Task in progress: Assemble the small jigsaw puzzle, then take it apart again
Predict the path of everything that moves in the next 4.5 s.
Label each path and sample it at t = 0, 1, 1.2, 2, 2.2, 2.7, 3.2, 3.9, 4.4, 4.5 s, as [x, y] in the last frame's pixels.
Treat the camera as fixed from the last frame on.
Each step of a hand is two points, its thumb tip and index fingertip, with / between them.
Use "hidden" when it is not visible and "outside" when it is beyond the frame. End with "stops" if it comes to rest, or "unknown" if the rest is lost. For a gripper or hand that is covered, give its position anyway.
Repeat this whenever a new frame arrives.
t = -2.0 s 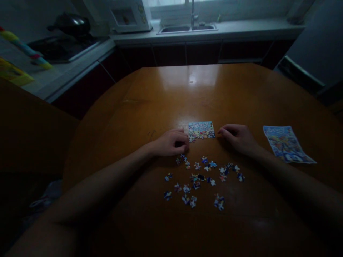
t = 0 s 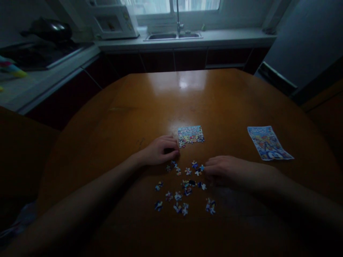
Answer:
pinkish jigsaw piece: [210, 179] [193, 162] [193, 164] [194, 157] [194, 142] [185, 145] stops
left hand: [179, 153]/[176, 157] [190, 163]/[196, 160] [190, 163]/[195, 160] [187, 159]/[189, 155] [181, 147]/[184, 148] [182, 149]/[185, 150] [182, 148]/[185, 150] [178, 151]/[188, 147] stops
right hand: [212, 181]/[213, 187] [193, 167]/[197, 152] [193, 168]/[197, 153] [200, 165]/[196, 165] [198, 148]/[195, 149] [190, 148]/[188, 151] [190, 147]/[188, 151] [202, 136]/[197, 138] stops

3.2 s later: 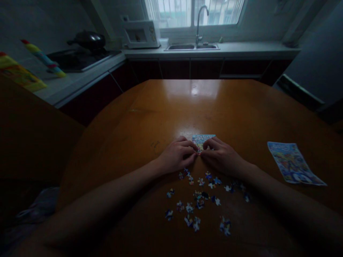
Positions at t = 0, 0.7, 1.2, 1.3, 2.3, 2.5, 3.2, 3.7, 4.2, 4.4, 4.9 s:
left hand: [197, 155]/[199, 158] [192, 157]/[202, 155] [189, 156]/[201, 154] [190, 156]/[202, 153] [191, 156]/[202, 155] [193, 156]/[204, 156] [192, 153]/[202, 154] stops
right hand: [204, 156]/[201, 159] [218, 145]/[212, 147] stops

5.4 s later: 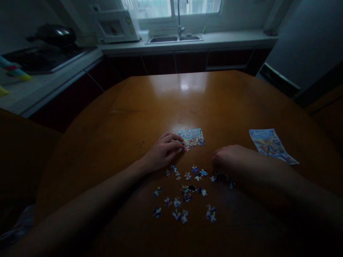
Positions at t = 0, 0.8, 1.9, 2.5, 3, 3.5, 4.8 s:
dark blue and white jigsaw piece: [220, 173] [218, 173] [186, 152] [187, 152] [187, 153] stops
left hand: [176, 149]/[186, 150] [177, 150]/[187, 151] [185, 157]/[185, 151] [185, 158]/[187, 151] [185, 157]/[189, 152] [186, 165]/[179, 154] [185, 157]/[182, 157]
right hand: [223, 168]/[222, 173] [222, 174]/[220, 178] [191, 160]/[191, 152] [191, 158]/[191, 159] [191, 154]/[192, 154] [190, 159]/[187, 155] [190, 157]/[189, 158]

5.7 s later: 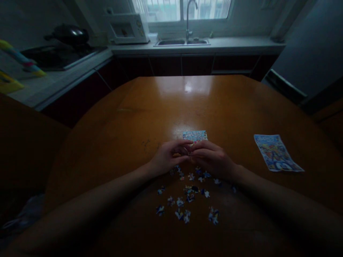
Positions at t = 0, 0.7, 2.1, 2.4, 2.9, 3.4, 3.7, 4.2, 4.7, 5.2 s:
dark blue and white jigsaw piece: [190, 153] [192, 151] [193, 148] [194, 148] [197, 149] stops
left hand: [190, 160]/[192, 144] [190, 156]/[189, 149] [188, 153]/[194, 152] [188, 152]/[194, 153] [188, 152]/[194, 148] [188, 156]/[195, 150] [188, 155]/[196, 150] [188, 154]/[196, 149] [182, 153]/[194, 149] [180, 155]/[195, 149]
right hand: [194, 160]/[191, 159] [197, 156]/[196, 157] [198, 150]/[195, 154] [199, 150]/[195, 154] [211, 140]/[204, 143] [208, 142]/[202, 145] [205, 145]/[200, 148] [214, 137]/[208, 140] stops

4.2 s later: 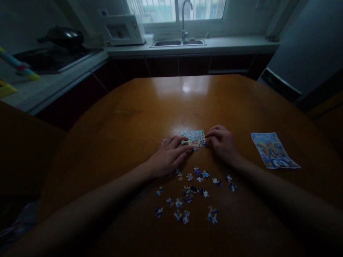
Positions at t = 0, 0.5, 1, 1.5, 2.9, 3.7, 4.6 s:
left hand: [186, 154]/[194, 149] [180, 154]/[193, 149] [179, 156]/[193, 149] [181, 150]/[190, 146] [179, 144]/[185, 145] [177, 142]/[181, 145] [175, 142]/[180, 144]

